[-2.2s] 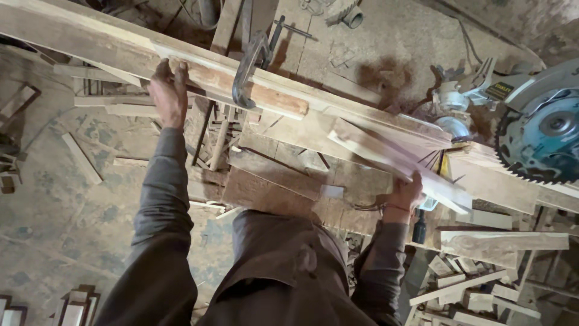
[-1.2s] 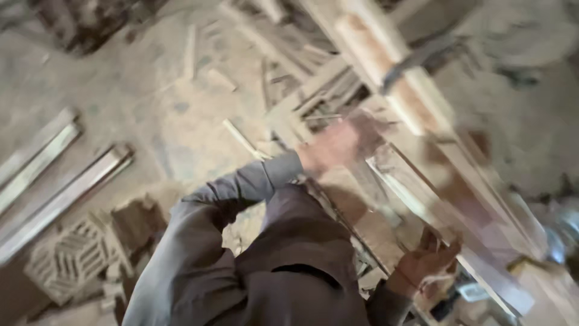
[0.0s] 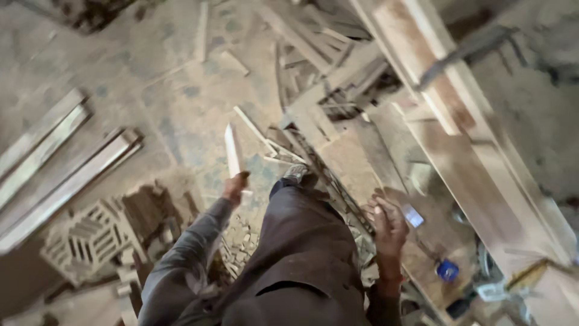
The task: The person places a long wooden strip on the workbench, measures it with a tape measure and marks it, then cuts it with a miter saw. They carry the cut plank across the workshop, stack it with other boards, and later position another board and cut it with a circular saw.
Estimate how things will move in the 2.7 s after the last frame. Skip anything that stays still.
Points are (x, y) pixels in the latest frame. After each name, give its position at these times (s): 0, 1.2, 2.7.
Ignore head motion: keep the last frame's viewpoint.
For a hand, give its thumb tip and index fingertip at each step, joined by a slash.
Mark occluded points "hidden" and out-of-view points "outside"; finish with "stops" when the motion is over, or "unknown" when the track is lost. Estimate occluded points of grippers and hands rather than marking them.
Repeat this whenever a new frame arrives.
short pale wooden plank: (233, 154) hidden (394, 253)
left hand: (248, 168)/(240, 167) (326, 219)/(317, 212) (483, 267)/(503, 260)
right hand: (377, 210)/(375, 199) outside outside/(536, 325)

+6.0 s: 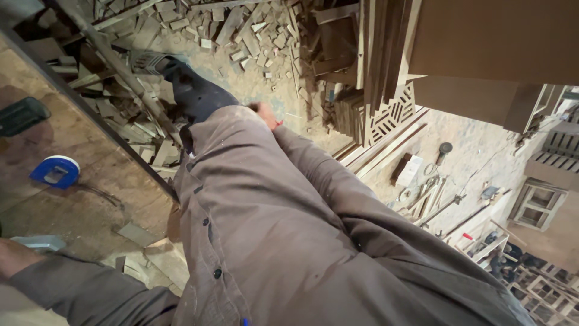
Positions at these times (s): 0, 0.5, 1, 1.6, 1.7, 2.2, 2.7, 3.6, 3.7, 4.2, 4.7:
right hand: (233, 108)/(238, 106) (241, 116)/(245, 116) (230, 106)/(231, 94) (202, 46)/(200, 49) (186, 28)/(181, 29) outside (0, 24)/(14, 18) outside outside outside outside

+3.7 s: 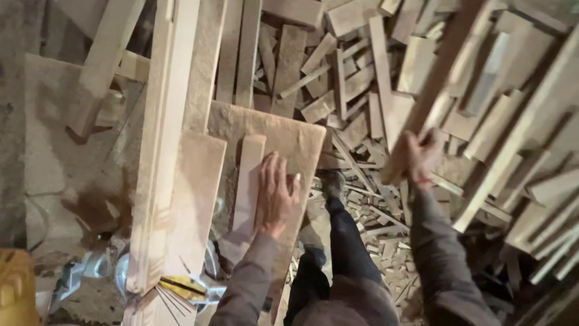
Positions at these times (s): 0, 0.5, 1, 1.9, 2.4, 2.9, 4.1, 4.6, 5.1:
wide rough-edged wooden board: (441, 81) (435, 69) stops
long wooden strip: (248, 50) (248, 50) (253, 15) (350, 18) (391, 153) (363, 184) (246, 234) (173, 278) (154, 301)
left hand: (299, 178)/(284, 160) (293, 174)/(282, 161) (292, 177)/(284, 166) (293, 162)/(285, 150) (368, 220)/(368, 208) (361, 293)/(342, 248) outside outside outside
right hand: (404, 128)/(417, 123) (266, 69)/(267, 75) (230, 78)/(257, 60) (393, 128)/(384, 100) (400, 239)/(381, 226) (377, 202)/(350, 199) (296, 133)/(257, 117) (184, 205)/(185, 200) (155, 224)/(156, 218)

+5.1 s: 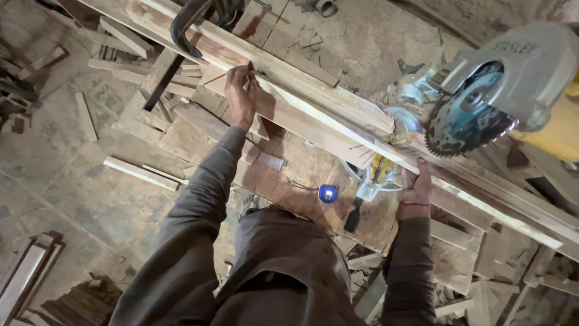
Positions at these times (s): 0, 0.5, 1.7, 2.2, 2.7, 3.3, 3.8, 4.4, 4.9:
long wooden strip: (403, 160) (418, 160) (421, 162) (378, 141) (399, 152) (384, 141) (462, 186) stops
short plank with bark-stained edge: hidden hidden hidden hidden hidden hidden (309, 115) (295, 157) (400, 266)
yellow and grey miter saw: (502, 91) (502, 91) (502, 91) (502, 91) (479, 111) (448, 139) (503, 114) (470, 139) (470, 139)
left hand: (252, 77)/(249, 63) (260, 80)/(261, 73) (333, 130)/(337, 98) (349, 137)/(361, 99) (350, 139)/(364, 102) (352, 136)/(363, 98) (343, 152)/(351, 117) (286, 169)/(298, 145) (314, 259)/(334, 237)
right hand: (422, 155)/(419, 152) (431, 171)/(441, 171) (420, 168)/(431, 162) (512, 185)/(528, 179) unknown

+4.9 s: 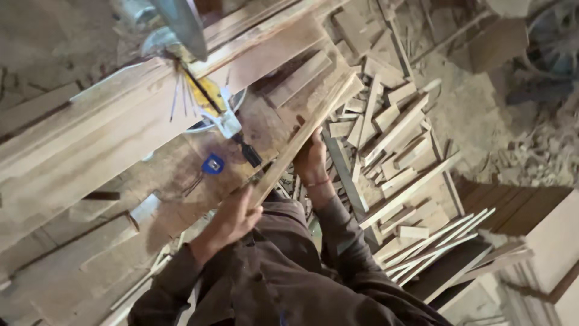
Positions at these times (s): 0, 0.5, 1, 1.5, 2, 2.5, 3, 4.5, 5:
long wooden strip: (267, 30) (267, 30) (267, 30) (267, 30) (267, 30) (267, 30) (267, 30) (325, 69) (254, 130)
short plank with bark-stained edge: (303, 138) (325, 140) (300, 134) (192, 187) (152, 256) outside outside stops
left hand: (263, 206)/(254, 177) (306, 204)/(303, 168) (287, 171)/(280, 163) (93, 242)/(107, 237) (157, 249)/(158, 242) (154, 324)/(155, 320) (193, 124)/(180, 108) (277, 157)/(272, 146) (258, 157)/(234, 124)
right hand: (317, 125)/(298, 117) (315, 153)/(304, 144) (322, 119)/(310, 115) (289, 139)/(283, 130) (227, 190)/(220, 187) (214, 198)/(209, 201) (266, 111)/(260, 107) (307, 100)/(301, 98) (302, 150)/(299, 151)

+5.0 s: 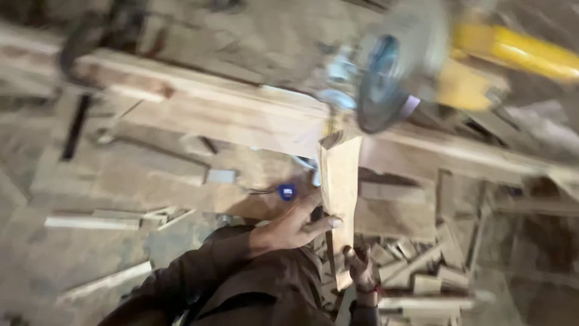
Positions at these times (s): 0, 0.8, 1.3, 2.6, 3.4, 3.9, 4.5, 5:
long wooden strip: (340, 204) (280, 159) (277, 121) (264, 113) (253, 113) (245, 107) (243, 124) (233, 151)
yellow and grey miter saw: (412, 63) (412, 63) (412, 63) (412, 63) (375, 104) (372, 110) (410, 71) (410, 71)
left hand: (338, 227)/(344, 192) (267, 145)/(248, 143) (241, 103)/(241, 114) (285, 129)/(282, 86) (286, 127)/(281, 87) (283, 126)/(280, 83) (245, 142)/(251, 115) (244, 164)/(241, 141)
right hand: (349, 247)/(344, 245) (338, 224)/(334, 208) (357, 152)/(362, 144) (370, 139)/(378, 126) (458, 116)/(438, 126) (428, 141)/(434, 137) (487, 117)/(511, 109) (326, 151)/(345, 136)

